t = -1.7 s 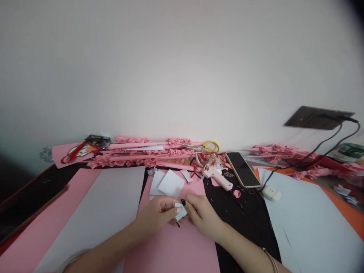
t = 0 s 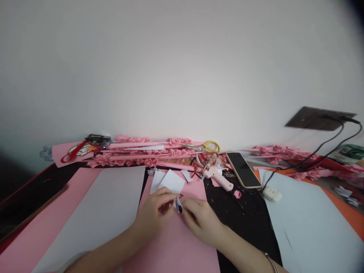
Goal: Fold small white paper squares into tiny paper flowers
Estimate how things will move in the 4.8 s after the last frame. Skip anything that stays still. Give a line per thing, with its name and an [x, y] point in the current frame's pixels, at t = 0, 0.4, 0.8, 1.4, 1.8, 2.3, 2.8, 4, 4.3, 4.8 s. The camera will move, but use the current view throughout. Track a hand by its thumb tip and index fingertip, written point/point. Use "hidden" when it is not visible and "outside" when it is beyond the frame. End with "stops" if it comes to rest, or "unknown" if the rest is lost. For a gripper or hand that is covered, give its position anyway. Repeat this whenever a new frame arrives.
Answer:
left hand: [172, 205]/[184, 198] [172, 208]/[184, 200] [170, 207]/[183, 198] [177, 194]/[176, 220] [179, 198]/[178, 220] [180, 202]/[178, 217] [181, 203]/[182, 217] stops
right hand: [185, 211]/[187, 219] [184, 213]/[185, 220] [184, 214]/[186, 223] [184, 204]/[186, 217] [185, 203]/[186, 216] [185, 202]/[187, 216] stops

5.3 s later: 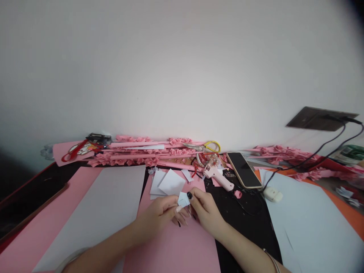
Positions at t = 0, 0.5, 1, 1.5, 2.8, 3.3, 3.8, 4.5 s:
right hand: [189, 195]/[191, 208] [187, 198]/[190, 211] [184, 204]/[185, 199] [186, 200]/[188, 204] [187, 198]/[190, 203] [187, 199]/[191, 206] [182, 202]/[187, 201] [184, 200]/[188, 210]

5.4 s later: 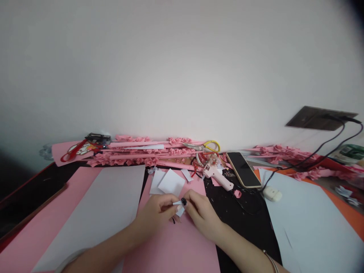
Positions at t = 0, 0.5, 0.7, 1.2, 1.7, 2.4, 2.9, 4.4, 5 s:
small folded white paper: [180, 207] [182, 206] [184, 206] [181, 199] [180, 198] [179, 198] [180, 198] [182, 199] [180, 201]
left hand: [181, 206]/[183, 212] [182, 205]/[186, 212] [181, 206]/[186, 212] [182, 200]/[184, 203] [180, 198]/[180, 202] [180, 198]/[180, 201] [181, 199]/[180, 201] [182, 203]/[184, 206] [182, 205]/[183, 207]
right hand: [186, 201]/[187, 209] [190, 197]/[192, 205] [190, 195]/[191, 201] [187, 198]/[190, 203] [187, 203]/[190, 212] [184, 204]/[183, 207] [187, 198]/[190, 205] [190, 194]/[191, 202] [189, 197]/[190, 204]

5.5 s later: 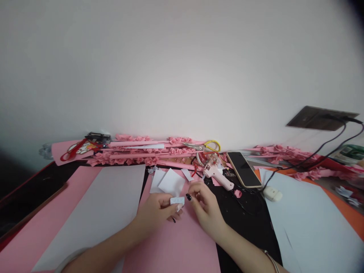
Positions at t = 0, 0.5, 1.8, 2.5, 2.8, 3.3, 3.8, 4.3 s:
small folded white paper: [178, 202] [176, 201] [179, 210] [180, 208] [179, 206] [180, 207] [182, 215] [181, 216]
left hand: [182, 205]/[181, 211] [181, 204]/[181, 211] [183, 218]/[183, 223] [185, 209]/[183, 218] [185, 206]/[184, 214] [184, 209]/[186, 214] [186, 219]/[185, 225] [185, 221]/[183, 227]
right hand: [191, 197]/[188, 198] [188, 202]/[179, 200] [180, 210]/[182, 211] [189, 198]/[182, 209] [193, 199]/[180, 209] [196, 196]/[182, 210] [182, 207]/[190, 217] [184, 210]/[192, 221]

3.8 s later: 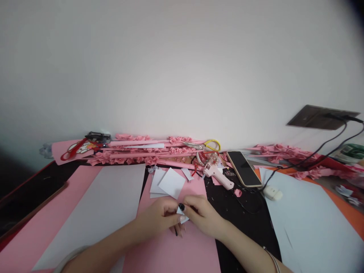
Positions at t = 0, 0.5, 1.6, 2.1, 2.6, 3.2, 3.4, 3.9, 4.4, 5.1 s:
small folded white paper: [182, 215] [181, 215] [182, 211] [181, 197] [179, 197] [178, 200] [177, 200] [176, 197] [175, 196] [176, 194]
left hand: [186, 218]/[185, 225] [186, 220]/[184, 226] [179, 226]/[174, 225] [180, 199]/[179, 196] unknown
right hand: [182, 206]/[190, 216] [184, 210]/[192, 220] [184, 215]/[193, 219] [187, 198]/[187, 211] [189, 198]/[189, 203] [187, 201]/[177, 192] [188, 200]/[177, 194] [190, 208]/[177, 196] [191, 211]/[177, 197] [192, 201]/[179, 195]

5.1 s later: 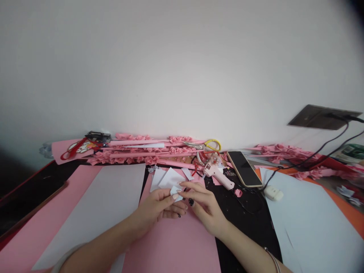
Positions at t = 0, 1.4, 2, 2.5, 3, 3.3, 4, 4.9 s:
small folded white paper: [176, 193] [181, 200] [181, 198] [180, 196] stops
left hand: [179, 194]/[182, 200] [184, 202]/[187, 208] [181, 198]/[181, 207] [181, 198]/[182, 206] [181, 195]/[184, 203] [179, 195]/[181, 203] [181, 197]/[187, 200] [182, 199]/[188, 201]
right hand: [192, 200]/[179, 195] [188, 196]/[191, 208] [191, 195]/[182, 188] [189, 199]/[179, 186] [188, 202]/[174, 189] [186, 203]/[174, 189] [188, 202]/[175, 193] [188, 203]/[175, 194]

